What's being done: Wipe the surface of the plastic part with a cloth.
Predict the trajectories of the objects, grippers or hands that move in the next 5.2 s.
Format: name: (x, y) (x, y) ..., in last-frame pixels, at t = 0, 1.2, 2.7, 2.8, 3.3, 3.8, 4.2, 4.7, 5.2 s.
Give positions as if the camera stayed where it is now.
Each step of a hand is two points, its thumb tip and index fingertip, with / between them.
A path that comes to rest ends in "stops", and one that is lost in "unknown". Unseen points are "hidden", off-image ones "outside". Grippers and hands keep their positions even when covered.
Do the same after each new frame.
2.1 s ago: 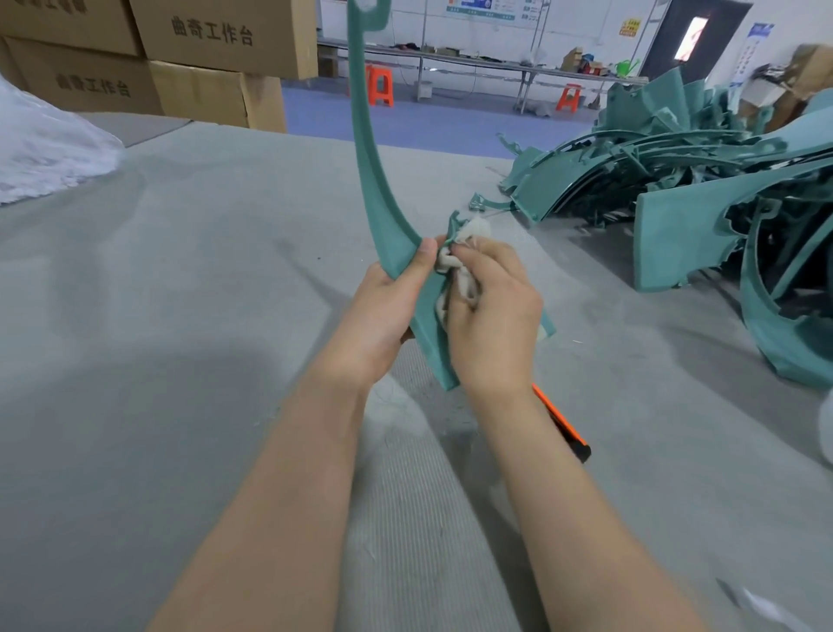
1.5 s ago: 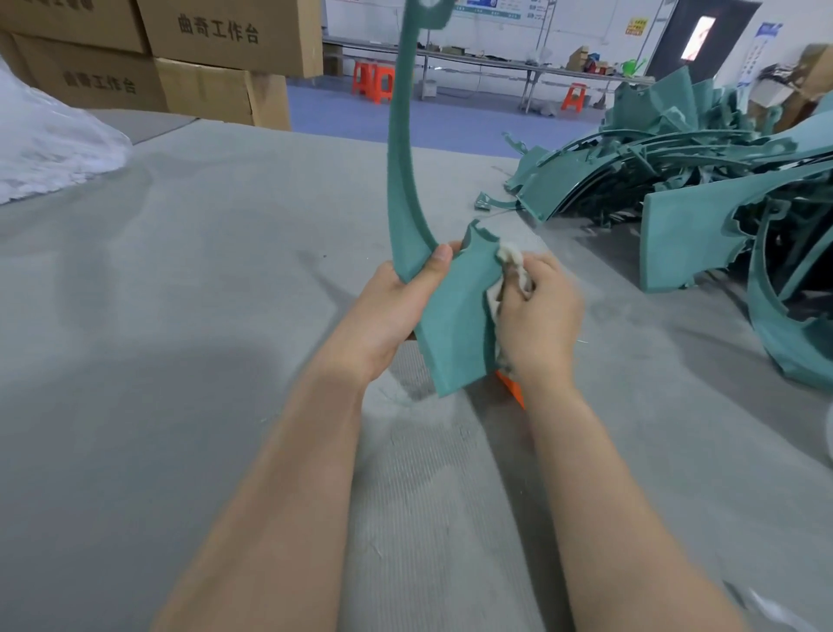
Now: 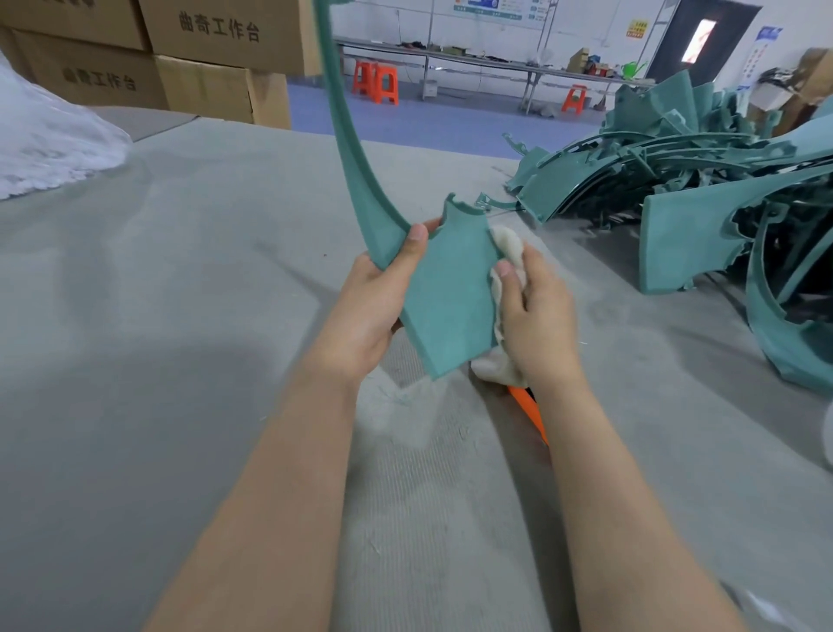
teal plastic part with long curved arm: (449, 280) (464, 332) (458, 268) (467, 275) (478, 279) (508, 311) (533, 292) (500, 388) (463, 398)
off-white cloth: (502, 300) (520, 260) (509, 259) (529, 259) (530, 286) (565, 337) (565, 340) (577, 272) (579, 310)
left hand: (424, 225)/(450, 218) (461, 272)/(471, 288) (466, 290)/(472, 276) (477, 297)/(483, 281) (483, 303)/(500, 296) (495, 333)/(506, 328) (509, 323)/(537, 290) (512, 283)/(468, 340) (490, 304)/(437, 326)
right hand: (503, 263)/(501, 251) (528, 243)/(511, 272) (492, 270)/(517, 228) (524, 263)/(549, 231) (540, 253)/(525, 261) (596, 286)/(610, 301) (608, 280)/(615, 297) (571, 253)/(588, 242) (604, 258)/(578, 262)

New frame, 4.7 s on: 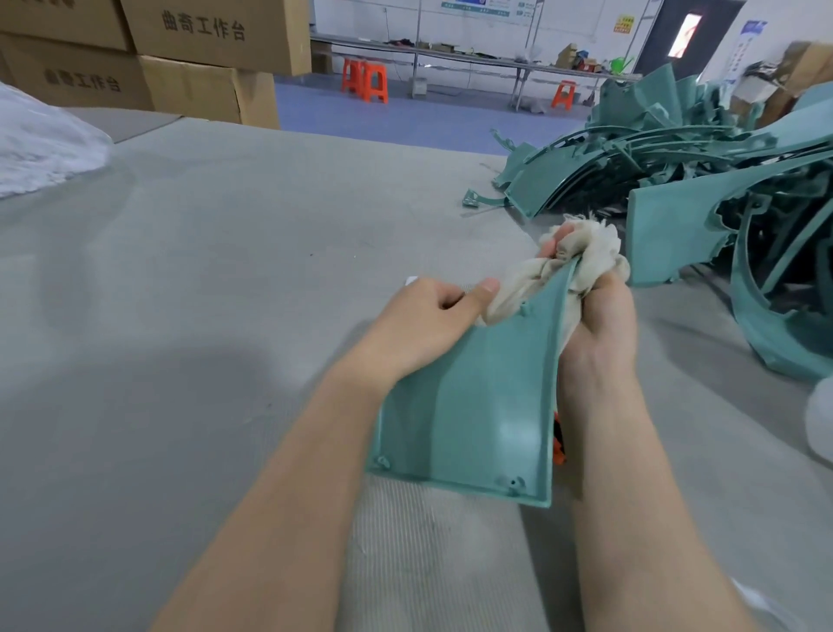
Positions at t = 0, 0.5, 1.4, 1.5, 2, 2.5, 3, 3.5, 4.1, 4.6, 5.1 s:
teal plastic part with long curved arm: (488, 384) (452, 396) (427, 410) (426, 403) (418, 214) (413, 225) (422, 224) (425, 190) (446, 231) (425, 221) (433, 281)
off-white cloth: (562, 267) (566, 305) (555, 324) (560, 323) (474, 225) (358, 300) (367, 298) (418, 288) (393, 258) (412, 337) (475, 340)
left hand: (498, 279)/(456, 338) (477, 301)/(423, 324) (459, 361)/(451, 360) (457, 359)/(451, 358) (393, 244)/(421, 241) (300, 202)/(392, 217) (317, 193)/(411, 219) (402, 213)/(445, 221) (367, 204)/(427, 229) (389, 227)/(441, 257) (425, 234)/(433, 281)
right hand: (556, 248)/(572, 236) (590, 253)/(564, 257) (571, 285)/(563, 298) (611, 284)/(592, 296) (500, 154)/(513, 115) (365, 289)/(356, 251) (374, 279)/(365, 238) (438, 255)/(445, 222) (394, 280)/(379, 242) (407, 290)/(413, 327) (466, 246)/(471, 212)

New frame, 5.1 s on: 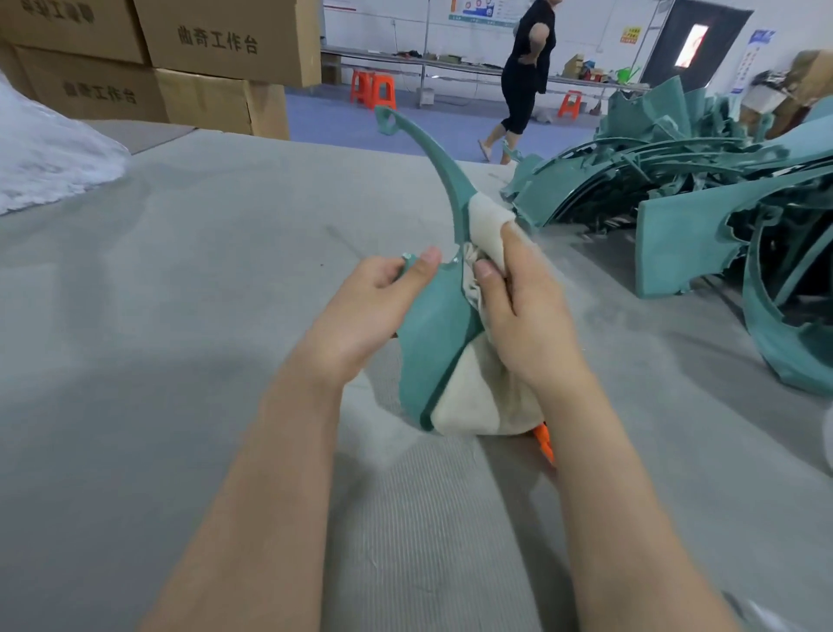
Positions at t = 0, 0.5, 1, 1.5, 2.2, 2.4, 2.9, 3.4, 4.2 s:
teal plastic part with long curved arm: (442, 293) (473, 278) (489, 326) (449, 268) (461, 232) (462, 186) (496, 365) (526, 283) (433, 274)
off-white cloth: (484, 352) (511, 370) (536, 384) (546, 353) (448, 265) (455, 245) (504, 408) (555, 303) (512, 282)
left hand: (435, 246)/(443, 292) (473, 281)/(478, 279) (482, 329)/(493, 327) (389, 240)/(407, 234) (341, 210)/(444, 231) (373, 202)/(489, 217) (530, 231)/(572, 264) (508, 311)/(534, 298) (375, 224)/(429, 231)
right hand: (476, 259)/(481, 225) (540, 255)/(538, 248) (581, 257)/(558, 270) (645, 256)/(634, 251) (394, 290)/(381, 263) (422, 266)/(443, 227) (533, 213)/(529, 263) (642, 205)/(611, 227) (466, 271)/(473, 237)

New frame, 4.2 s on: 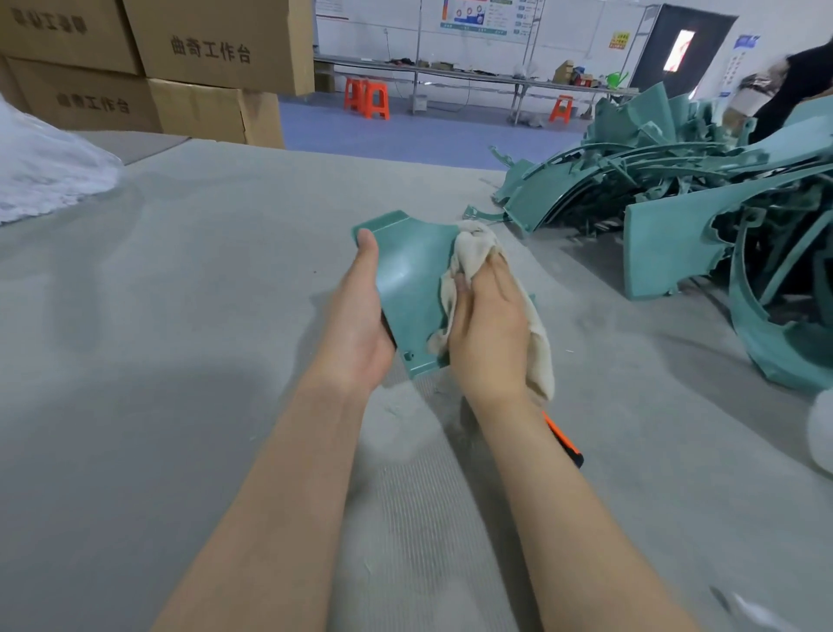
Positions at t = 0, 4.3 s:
teal plastic part with long curved arm: (423, 280) (479, 460)
off-white cloth: (501, 287) (577, 311)
left hand: (366, 232)/(418, 238) (489, 405)/(470, 417)
right hand: (456, 277)/(462, 243) (584, 321)/(578, 315)

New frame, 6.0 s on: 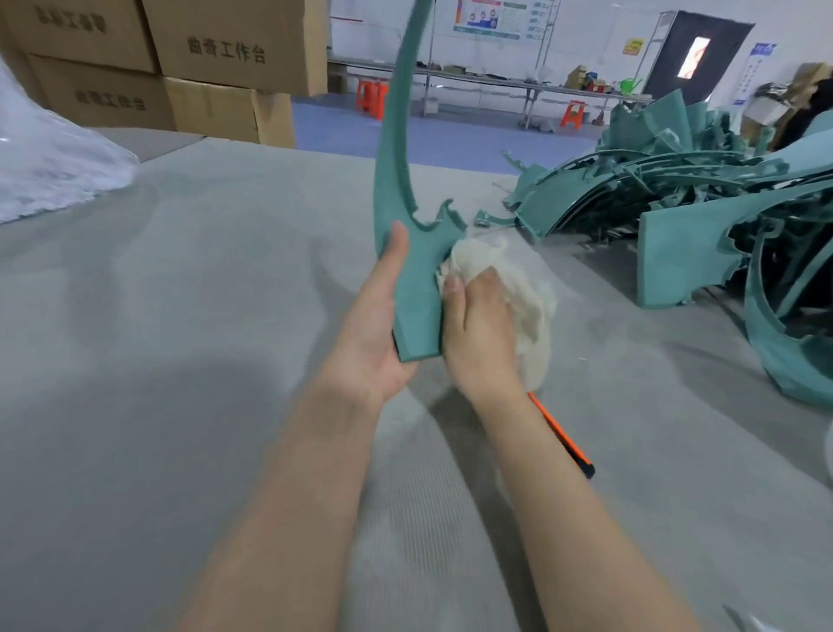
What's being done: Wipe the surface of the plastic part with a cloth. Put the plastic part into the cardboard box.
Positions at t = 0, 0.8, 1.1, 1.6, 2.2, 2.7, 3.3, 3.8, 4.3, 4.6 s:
teal plastic part with long curved arm: (420, 267) (420, 257) (375, 231) (477, 271) (419, 276) (473, 313) (483, 314) (344, 259) hidden hidden
off-white cloth: (510, 293) (494, 358) (412, 309) (515, 375) (561, 345) stops
left hand: (401, 227)/(443, 249) (383, 231)/(419, 234) (354, 228)/(398, 230) (470, 278)/(490, 276) (383, 251)/(411, 249) (321, 250)/(330, 253) (303, 245)/(322, 258) (318, 251)/(321, 239) unknown
right hand: (457, 275)/(461, 263) (514, 287)/(489, 308) (413, 286)/(404, 280) (595, 268)/(576, 272) (522, 238)/(520, 253) (549, 271)/(536, 290) (576, 277)/(553, 301) (409, 255)/(412, 246) unknown

